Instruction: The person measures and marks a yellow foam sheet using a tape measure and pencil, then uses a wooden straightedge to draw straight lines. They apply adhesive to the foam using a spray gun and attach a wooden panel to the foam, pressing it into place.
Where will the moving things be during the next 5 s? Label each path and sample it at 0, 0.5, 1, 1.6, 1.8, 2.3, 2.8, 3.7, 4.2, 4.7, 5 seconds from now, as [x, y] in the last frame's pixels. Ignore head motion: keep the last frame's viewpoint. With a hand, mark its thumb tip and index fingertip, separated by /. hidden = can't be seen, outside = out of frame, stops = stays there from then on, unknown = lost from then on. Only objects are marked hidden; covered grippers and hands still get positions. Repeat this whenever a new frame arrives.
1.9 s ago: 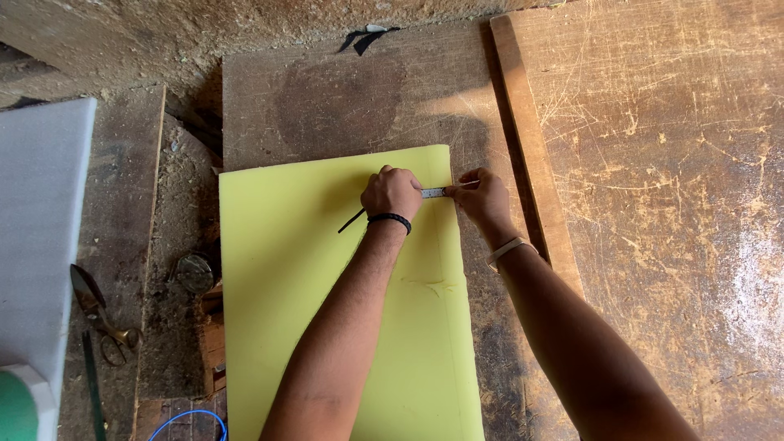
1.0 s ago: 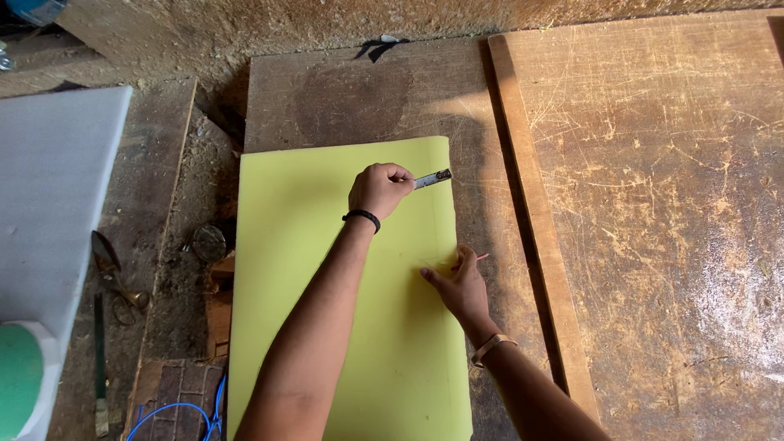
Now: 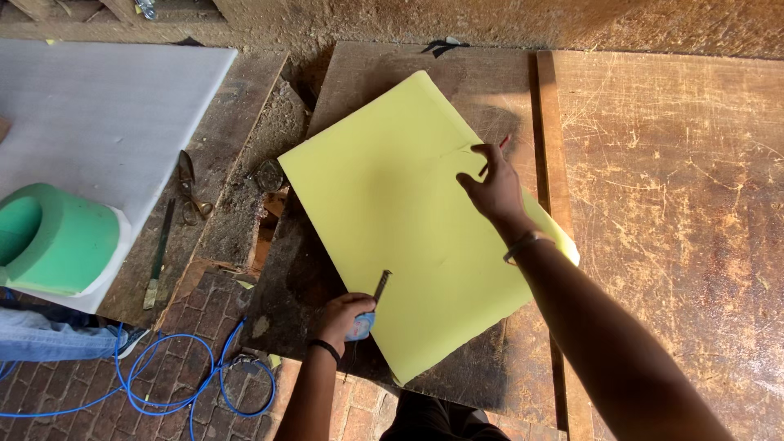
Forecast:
yellow foam sheet: [416, 220] [438, 234] [384, 278] [386, 269] stops
tape measure: [360, 323] [380, 325] [392, 376] [485, 242] [487, 234] [489, 234] [475, 231] [484, 231] stops
red pencil: [496, 154] [619, 243] [530, 198] [537, 250] [535, 243] [535, 242] [539, 239] [527, 254] [517, 244] stops
left hand: [372, 302]/[373, 302] [395, 311]/[395, 309] [406, 366]/[409, 363] [487, 236]/[488, 239] [488, 232]/[489, 232] [490, 231]/[484, 229] [481, 232]/[477, 228] [483, 230]/[485, 233] stops
right hand: [461, 180]/[478, 151] [559, 232]/[617, 218] [493, 215]/[509, 188] [516, 246]/[531, 244] [516, 237]/[531, 238] [515, 239]/[532, 240] [515, 237]/[531, 239] [550, 246]/[529, 245] [516, 249]/[512, 246] stops

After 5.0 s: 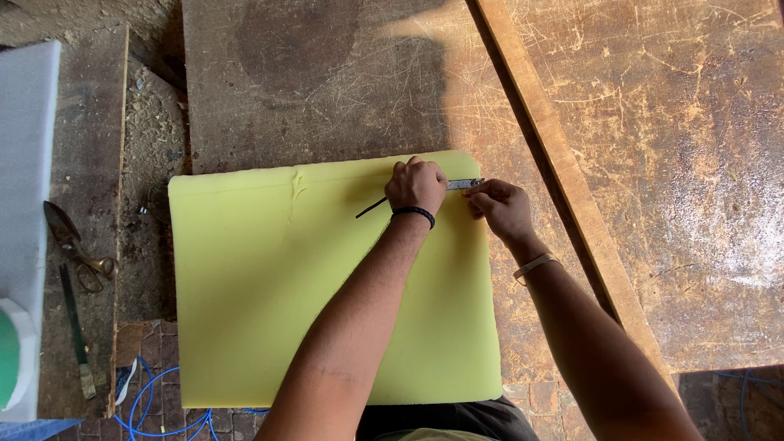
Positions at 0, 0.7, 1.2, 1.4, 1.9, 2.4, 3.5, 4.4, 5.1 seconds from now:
tape measure: [437, 185] [451, 334] [454, 343] [455, 323] [452, 311] [452, 312] [451, 313] [448, 313] [359, 301]
red pencil: [474, 192] [503, 290] [501, 307] [504, 284] [505, 281] [505, 283] [484, 300] [562, 294] [531, 331]
long wooden straightedge: [571, 190] [571, 190] [571, 190] [571, 190] [571, 190] [571, 190] [571, 190] [571, 190] [502, 303]
left hand: [435, 180]/[437, 185] [442, 309]/[442, 313] [448, 308]/[447, 313] [448, 284]/[445, 287] [444, 276]/[442, 278] [444, 282]/[442, 284] [442, 279]/[442, 284] [438, 283]/[442, 284] [402, 263]/[386, 236]
right hand: [476, 195]/[470, 196] [484, 308]/[490, 291] [488, 311]/[496, 299] [489, 291]/[500, 279] [484, 285]/[495, 282] [484, 287]/[492, 284] [477, 304]/[471, 298] [558, 283]/[554, 265] [483, 349]/[511, 330]

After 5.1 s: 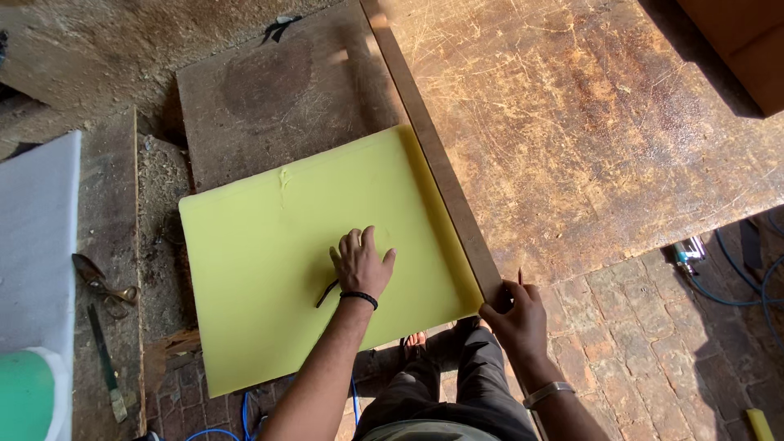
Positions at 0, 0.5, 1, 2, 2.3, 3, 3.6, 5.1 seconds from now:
red pencil: [521, 278] [472, 295] [473, 304] [479, 303] [522, 271] [482, 287] [475, 283] [427, 160]
long wooden straightedge: [448, 190] [421, 219] [423, 226] [426, 228] [428, 234] [430, 226] stops
left hand: [392, 249]/[372, 228] [439, 229]/[412, 187] [439, 225]/[409, 187] [443, 227]/[412, 187] [439, 246]/[413, 189] [433, 258]/[417, 188] [428, 253]/[412, 185] [446, 268]/[419, 192]
right hand: [483, 306]/[504, 284] [438, 319]/[462, 292] [438, 332]/[463, 299] [441, 331]/[467, 298] [484, 289]/[500, 272] [444, 324]/[464, 299] [441, 315]/[457, 301] [421, 162]/[425, 159]

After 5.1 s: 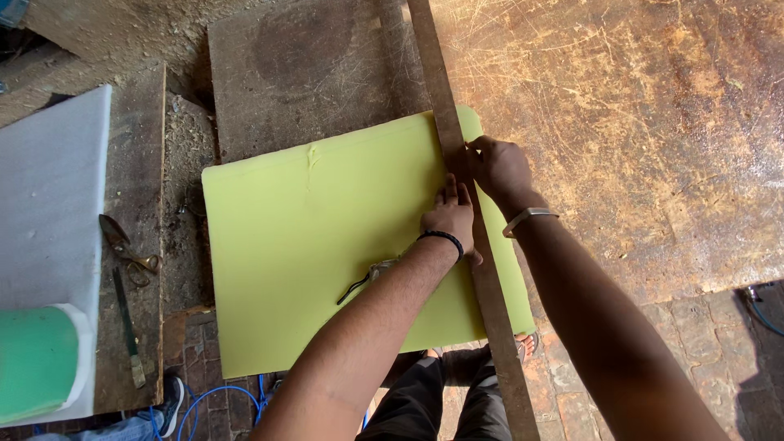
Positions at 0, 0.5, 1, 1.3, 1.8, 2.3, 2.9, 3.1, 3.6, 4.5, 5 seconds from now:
yellow foam sheet: [358, 243] [358, 243] [358, 243] [358, 243] [358, 243] [360, 250] [405, 223] [393, 194] [406, 201] [407, 227] [430, 203]
tape measure: [380, 271] [382, 269] [383, 267] [377, 261] [409, 319] [451, 369] [324, 300] [287, 279] [296, 300] [310, 335] [355, 273]
red pencil: [472, 147] [541, 341] [587, 319] [709, 264] [687, 165] [445, 121] [572, 299] [511, 310] [514, 246] [531, 241] [522, 285]
long wooden straightedge: [475, 233] [481, 250] [516, 222] [633, 153] [674, 65] [716, 150] stops
left hand: [479, 269]/[458, 182] [481, 252]/[464, 168] [413, 274]/[406, 236] [401, 265]/[397, 238] [411, 297]/[408, 304] [434, 332]/[421, 324] [346, 336]/[331, 321] [299, 277]/[287, 258] [338, 266]/[336, 269] [317, 308]/[316, 310] [362, 238]/[367, 234]
right hand: [464, 149]/[469, 145] [551, 356]/[555, 327] [584, 319]/[573, 320] [693, 260]/[693, 267] [684, 180]/[682, 168] [425, 132]/[430, 103] [561, 298]/[563, 278] [504, 313]/[514, 308] [495, 240]/[514, 244] [509, 231]/[515, 248] [497, 283]/[484, 285]

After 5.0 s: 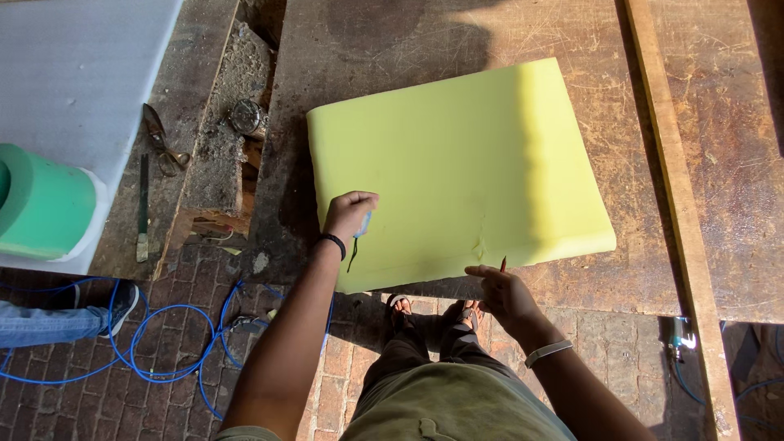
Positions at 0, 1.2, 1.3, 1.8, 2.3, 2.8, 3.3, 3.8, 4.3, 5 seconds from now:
tape measure: [361, 223] [310, 206] [282, 206] [171, 236] [125, 226] stops
red pencil: [502, 266] [283, 222] [230, 212] [191, 202] [152, 161] stops
left hand: [374, 197]/[378, 196] [286, 184]/[320, 204] [257, 191]/[290, 203] [194, 209]/[196, 211] [169, 210]/[174, 207] [268, 296]/[275, 283] [522, 404]/[516, 376] [605, 250]/[610, 248] [650, 241]/[633, 240] outside
right hand: [478, 268]/[465, 271] [308, 244]/[315, 204] [272, 241]/[282, 206] [235, 219]/[240, 219] [225, 213]/[236, 205] [355, 243]/[358, 239] [444, 285]/[444, 278] [614, 269]/[611, 277] [775, 196]/outside outside

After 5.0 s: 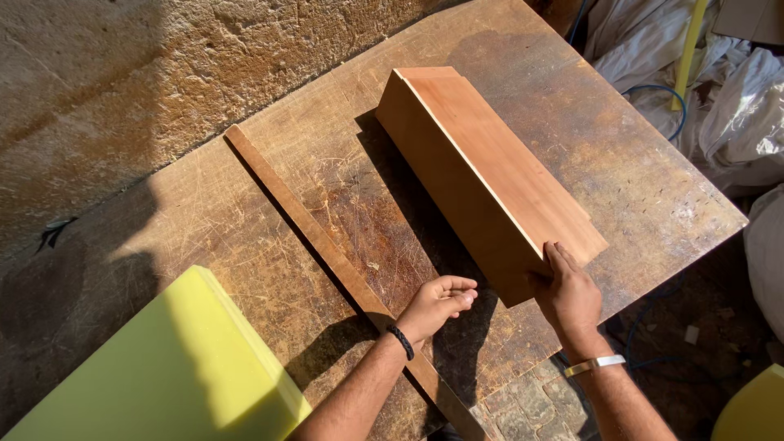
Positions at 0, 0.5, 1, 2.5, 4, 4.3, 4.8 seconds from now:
L-shaped plywood panel: [484, 181] [497, 193] [505, 189] outside [194, 392] [181, 377] [195, 411]
right hand: [532, 275]/[551, 243] [560, 288]/[576, 278] [575, 282]/[579, 285] [286, 270]/[280, 274] [333, 315]/[315, 292] [318, 298]/[308, 281] [339, 323]/[330, 312]

